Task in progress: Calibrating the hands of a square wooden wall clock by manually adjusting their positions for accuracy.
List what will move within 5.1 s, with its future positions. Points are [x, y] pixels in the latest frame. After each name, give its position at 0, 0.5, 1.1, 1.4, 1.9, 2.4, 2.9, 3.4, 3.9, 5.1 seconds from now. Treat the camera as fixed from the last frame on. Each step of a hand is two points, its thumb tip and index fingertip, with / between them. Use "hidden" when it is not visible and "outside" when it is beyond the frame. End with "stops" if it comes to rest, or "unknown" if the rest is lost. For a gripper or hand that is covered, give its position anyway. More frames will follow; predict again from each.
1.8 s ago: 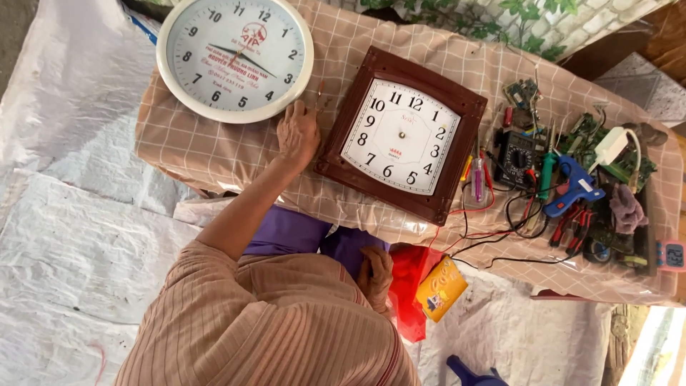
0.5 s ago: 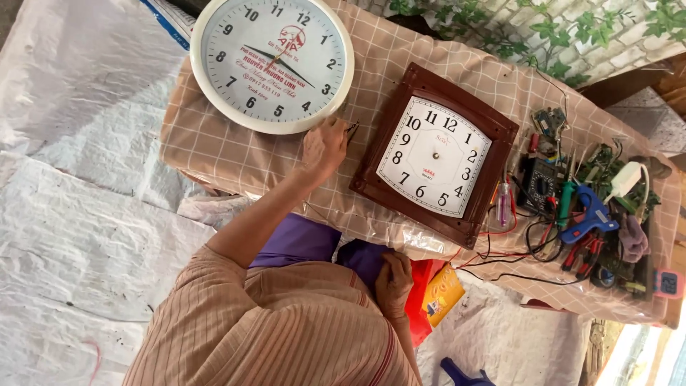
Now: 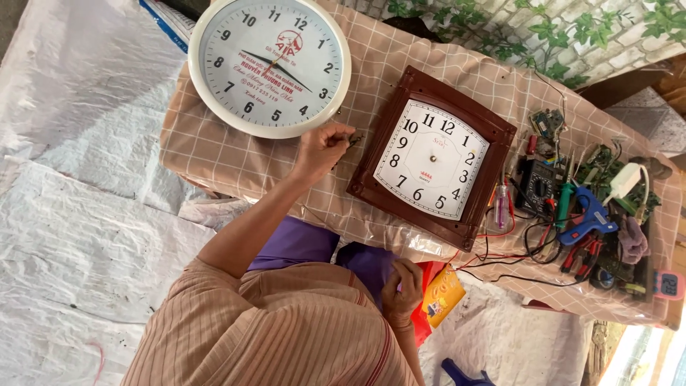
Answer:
short black clock hand: [353, 139] [402, 195] [421, 172] [427, 159] [422, 152] [422, 151] [423, 150] [426, 147] [426, 150] [425, 155]
left hand: [347, 145]/[353, 132] [391, 195]/[416, 178] [403, 157]/[420, 145] [380, 151]/[393, 136] [373, 158]/[387, 149] [370, 166]/[384, 157] [405, 162]/[416, 152] [414, 167]/[426, 155] [413, 167]/[427, 154] [423, 158]/[421, 153]
right hand: [398, 269]/[394, 262] [406, 199]/[408, 185] [433, 184]/[433, 175] [436, 174]/[439, 168] [429, 167]/[430, 160] [430, 167]/[433, 161] [427, 168]/[432, 165] [426, 173]/[428, 162] [424, 175]/[428, 163] [441, 174]/[431, 149]

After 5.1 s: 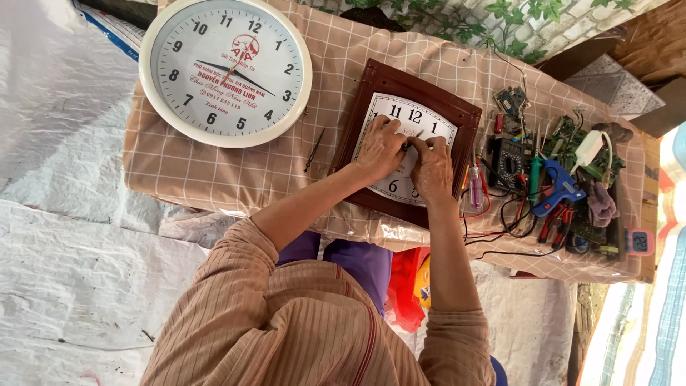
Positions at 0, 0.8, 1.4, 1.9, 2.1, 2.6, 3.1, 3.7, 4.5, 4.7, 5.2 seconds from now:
short black clock hand: [405, 145] [407, 144] [406, 144] [406, 144] [406, 145] [409, 137] [412, 128] hidden hidden [415, 142] [405, 145]
right hand: [423, 162]/[410, 139] [412, 169]/[401, 161] [411, 170]/[404, 152] [420, 161]/[412, 143] [421, 172]/[410, 148] [422, 158]/[413, 140] [400, 177]/[403, 151] [412, 172]/[403, 156] [408, 171]/[403, 146] [412, 164]/[403, 152] [419, 166]/[409, 149]

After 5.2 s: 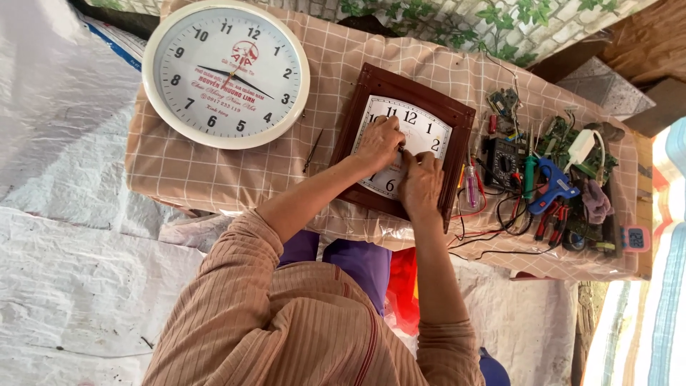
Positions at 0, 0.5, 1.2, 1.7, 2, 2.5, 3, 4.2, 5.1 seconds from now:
short black clock hand: [402, 149] [406, 147] [412, 144] [406, 152] [404, 150] [405, 148] [411, 138] [407, 153] [408, 137]
right hand: [416, 169]/[406, 153] [416, 157]/[403, 143] [406, 174]/[398, 155] [419, 171]/[409, 153] [410, 174]/[398, 155] [418, 169]/[407, 150] [401, 177]/[400, 152] [401, 176]/[398, 157] [413, 166]/[411, 150]

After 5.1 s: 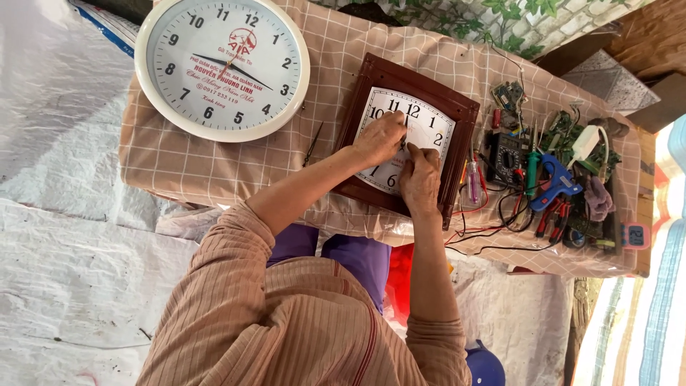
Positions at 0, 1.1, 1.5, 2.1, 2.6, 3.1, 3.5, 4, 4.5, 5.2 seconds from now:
short black clock hand: [405, 131] [404, 144] [397, 159] [392, 149] [398, 130] [402, 131] [401, 146] stops
left hand: [400, 136]/[396, 139] [376, 142]/[376, 128] [358, 154]/[357, 132] [346, 157]/[347, 141] [341, 163]/[339, 139] [335, 177]/[332, 149] stops
right hand: [409, 160]/[408, 143] [409, 145]/[411, 145] [412, 139]/[413, 134] [406, 147]/[406, 143] stops

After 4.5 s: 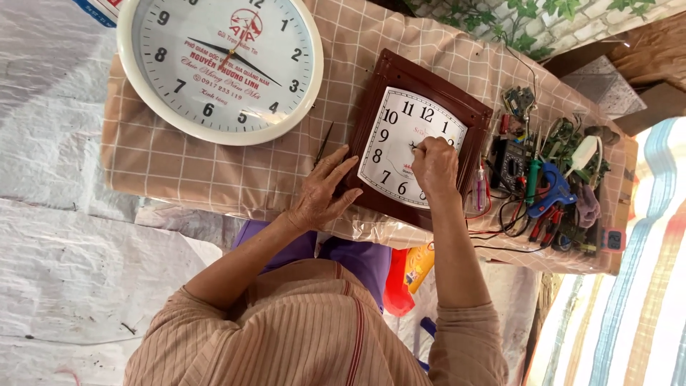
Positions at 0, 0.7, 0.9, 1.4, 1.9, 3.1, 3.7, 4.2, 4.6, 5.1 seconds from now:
short black clock hand: [418, 149] [417, 147] [416, 148] [414, 163] [408, 161] [407, 145] [418, 138] [418, 151] [412, 164] [412, 137]
right hand: [417, 152]/[419, 150] [418, 151]/[419, 148] [417, 151]/[416, 152] [429, 150]/[429, 143] [420, 150]/[417, 149] [420, 155]/[422, 153] [424, 156]/[417, 148] [418, 156]/[422, 155] [419, 169]/[418, 164] [425, 149]/[412, 146]

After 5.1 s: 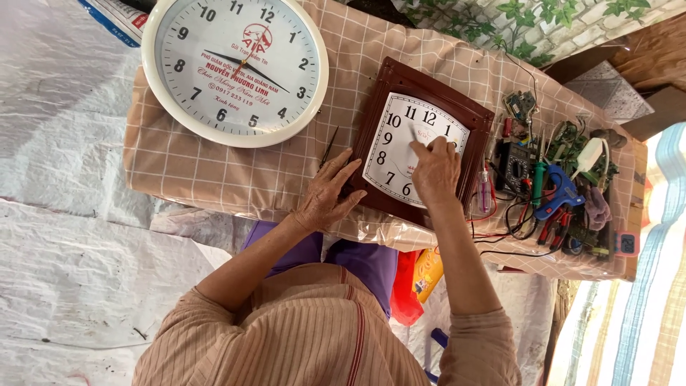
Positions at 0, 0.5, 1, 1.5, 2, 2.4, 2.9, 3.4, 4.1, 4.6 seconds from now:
short black clock hand: [414, 136] [424, 159] [414, 135] [420, 160] [420, 144] [418, 162] [420, 144] [410, 161] [422, 160] [411, 136]
right hand: [427, 148]/[414, 145] [448, 172]/[431, 164] [430, 148]/[413, 143] [445, 182]/[427, 172] [439, 142]/[421, 140] [437, 183]/[421, 176] [438, 142]/[421, 138] [424, 183]/[408, 175] [444, 179]/[429, 167] [425, 147]/[409, 143]

